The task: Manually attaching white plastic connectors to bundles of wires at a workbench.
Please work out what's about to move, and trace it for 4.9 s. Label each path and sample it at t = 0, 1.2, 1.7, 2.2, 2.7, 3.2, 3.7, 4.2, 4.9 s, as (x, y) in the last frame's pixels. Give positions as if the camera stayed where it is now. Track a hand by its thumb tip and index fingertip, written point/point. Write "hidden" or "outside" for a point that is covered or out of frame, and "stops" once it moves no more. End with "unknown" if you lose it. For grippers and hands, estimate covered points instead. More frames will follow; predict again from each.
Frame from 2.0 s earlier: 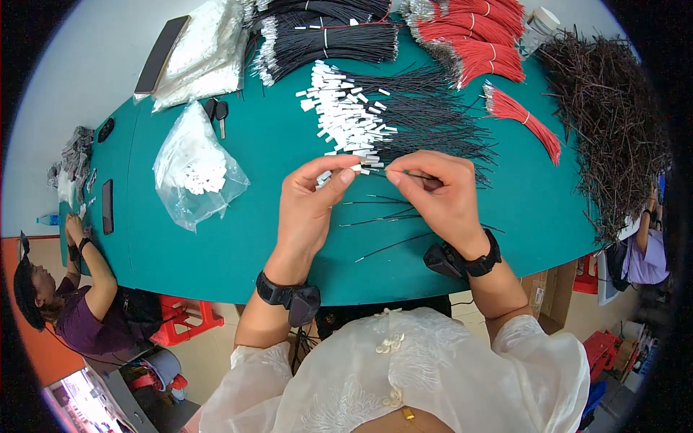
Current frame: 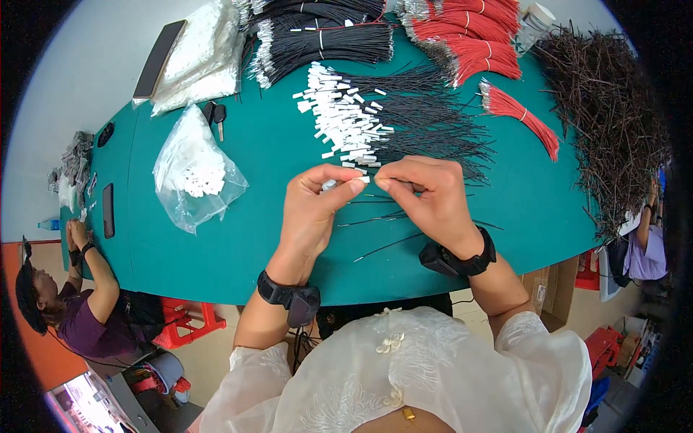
white plastic connector: hidden (324, 161) (343, 169) (352, 166) (351, 165) (348, 170) (348, 166) (347, 168) (353, 171)
left hand: (359, 184)/(358, 173) (331, 158)/(342, 154) (354, 171)/(361, 170) (348, 167)/(358, 150) (348, 169)/(356, 156) (339, 167)/(343, 159) (339, 167)/(343, 160) (336, 166)/(343, 157) (347, 174)/(347, 162)

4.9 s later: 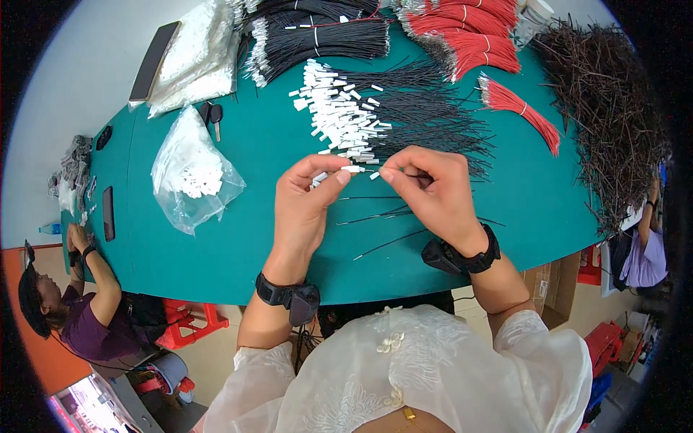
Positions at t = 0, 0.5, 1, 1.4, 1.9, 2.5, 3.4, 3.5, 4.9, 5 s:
thin black wire: (394, 197) (394, 197) (394, 197) (399, 197) (402, 179) (398, 182) (414, 178) (416, 176) (419, 170) (421, 170)
handful of white plastic connectors: (318, 180) (321, 185) (323, 182) (303, 188) (315, 177) (315, 178) (325, 182) (325, 188) (325, 198) (323, 194)
left hand: (344, 172)/(345, 160) (356, 181)/(353, 170) (356, 175)/(352, 159) (301, 151)/(307, 142) (337, 160)/(343, 161) (340, 161)/(345, 162) (350, 171)/(353, 170) (336, 164)/(347, 161) (330, 158)/(343, 145) (334, 159)/(346, 147)
right hand: (387, 173)/(391, 171) (384, 176)/(388, 175) (384, 172)/(386, 168) (387, 196)/(387, 190) (395, 186)/(397, 181) (402, 181)/(408, 180) (377, 185)/(376, 179) (381, 178)/(378, 172) (388, 171)/(387, 163) (390, 169)/(389, 162)

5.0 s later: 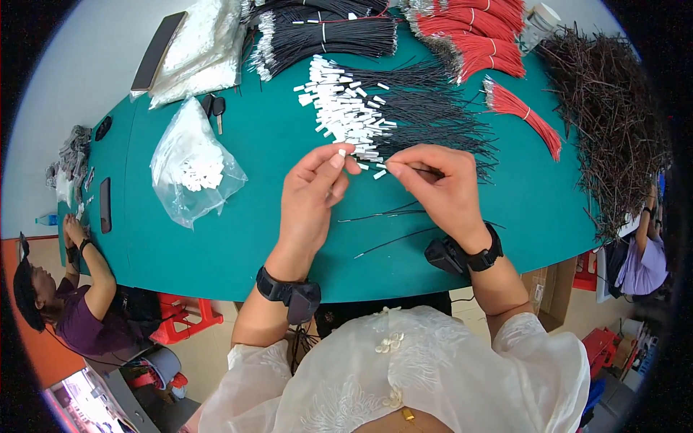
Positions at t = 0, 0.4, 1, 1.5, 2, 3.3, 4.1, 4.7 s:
white plastic connector: (341, 154) (348, 157) (352, 164) (343, 160) (344, 161) (360, 165) stops
handful of white plastic connectors: (327, 191) (320, 176) (322, 185) (324, 193) hidden hidden (324, 181) (320, 178)
left hand: (339, 156)/(352, 144) (347, 159)/(351, 145) (350, 166)/(352, 154) (339, 161)/(337, 157) (340, 165)/(340, 159) (351, 169)/(350, 166) (356, 173)/(356, 167) (352, 176)/(352, 163)
right hand: (395, 168)/(395, 161) (394, 170)/(394, 165) (391, 171)/(392, 168) (389, 173)/(390, 170) (389, 173)/(389, 168) (398, 172)/(397, 169) (396, 178)/(395, 178) (397, 177)/(398, 177)

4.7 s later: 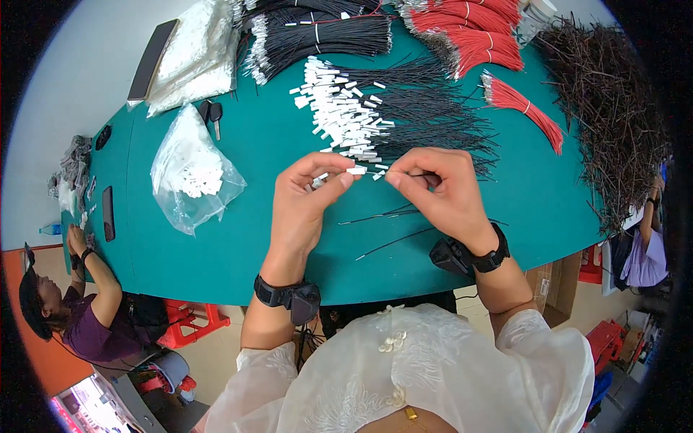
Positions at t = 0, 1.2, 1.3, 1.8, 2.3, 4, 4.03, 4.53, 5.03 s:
white plastic connector: (356, 171) (365, 177) (364, 178) (370, 179) (364, 167) hidden hidden hidden hidden
handful of white plastic connectors: (317, 181) (323, 185) (323, 184) (325, 185) (324, 179) (340, 185) (340, 185) (334, 184) (327, 183)
left hand: (350, 178)/(349, 164) (360, 182)/(355, 173) (361, 182)/(354, 174) (363, 186)/(359, 179) (359, 173)/(354, 159) (340, 158)/(362, 153) (340, 159)/(362, 153) (345, 162)/(359, 158) (343, 164)/(351, 155)
right hand: (394, 177)/(396, 177) (389, 180)/(391, 179) (389, 180)/(390, 178) (389, 183)/(388, 177) (389, 173)/(387, 162) (393, 170)/(392, 163) stops

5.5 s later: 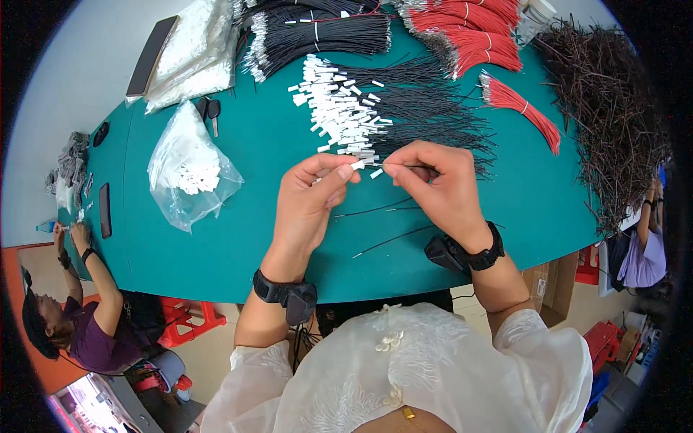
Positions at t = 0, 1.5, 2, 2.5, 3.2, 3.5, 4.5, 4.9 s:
left hand: (347, 165)/(354, 158) (359, 175)/(358, 165) (343, 162)/(348, 170) (349, 165)/(352, 174) (354, 166)/(355, 175) (354, 167)/(355, 176) (346, 158)/(346, 160) (304, 146)/(316, 140)
right hand: (393, 169)/(393, 163) (389, 175)/(390, 175) (389, 171)/(391, 171) (387, 172)/(389, 174) (382, 171)/(384, 173) (382, 175)/(384, 174) (389, 160)/(390, 152) (406, 211)/(406, 203)

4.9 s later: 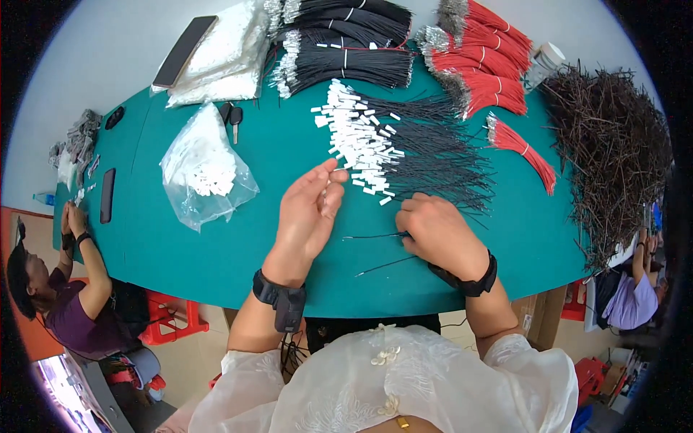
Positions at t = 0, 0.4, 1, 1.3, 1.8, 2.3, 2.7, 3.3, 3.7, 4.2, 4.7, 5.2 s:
thin black wire: (401, 234) (399, 218) (404, 199) (419, 208) (428, 199) (425, 199) (434, 195) (432, 195) (431, 197) (425, 202) (427, 191) hidden
white plastic connector: hidden hidden hidden hidden hidden hidden (354, 176) (370, 187) (371, 189) (375, 196) hidden hidden
left hand: (320, 163)/(331, 159) (334, 165)/(350, 163) (341, 169)/(347, 180) (361, 180)/(359, 186) (367, 188)/(367, 190) (367, 190)/(367, 189) (352, 177)/(365, 168) (363, 185)/(376, 177) (364, 186)/(375, 181) (371, 194)/(378, 187) (352, 178)/(359, 173) (339, 168)/(354, 165)
right hand: (408, 234)/(409, 227) (412, 220)/(413, 215) (414, 205)/(416, 198) (391, 211)/(390, 205) (395, 198)/(395, 192) (394, 200)/(395, 194) (402, 191)/(402, 186) (400, 191)/(402, 188) (399, 194)/(401, 192) (392, 199)/(394, 197) (401, 186)/(401, 179) (412, 226)/(415, 221)

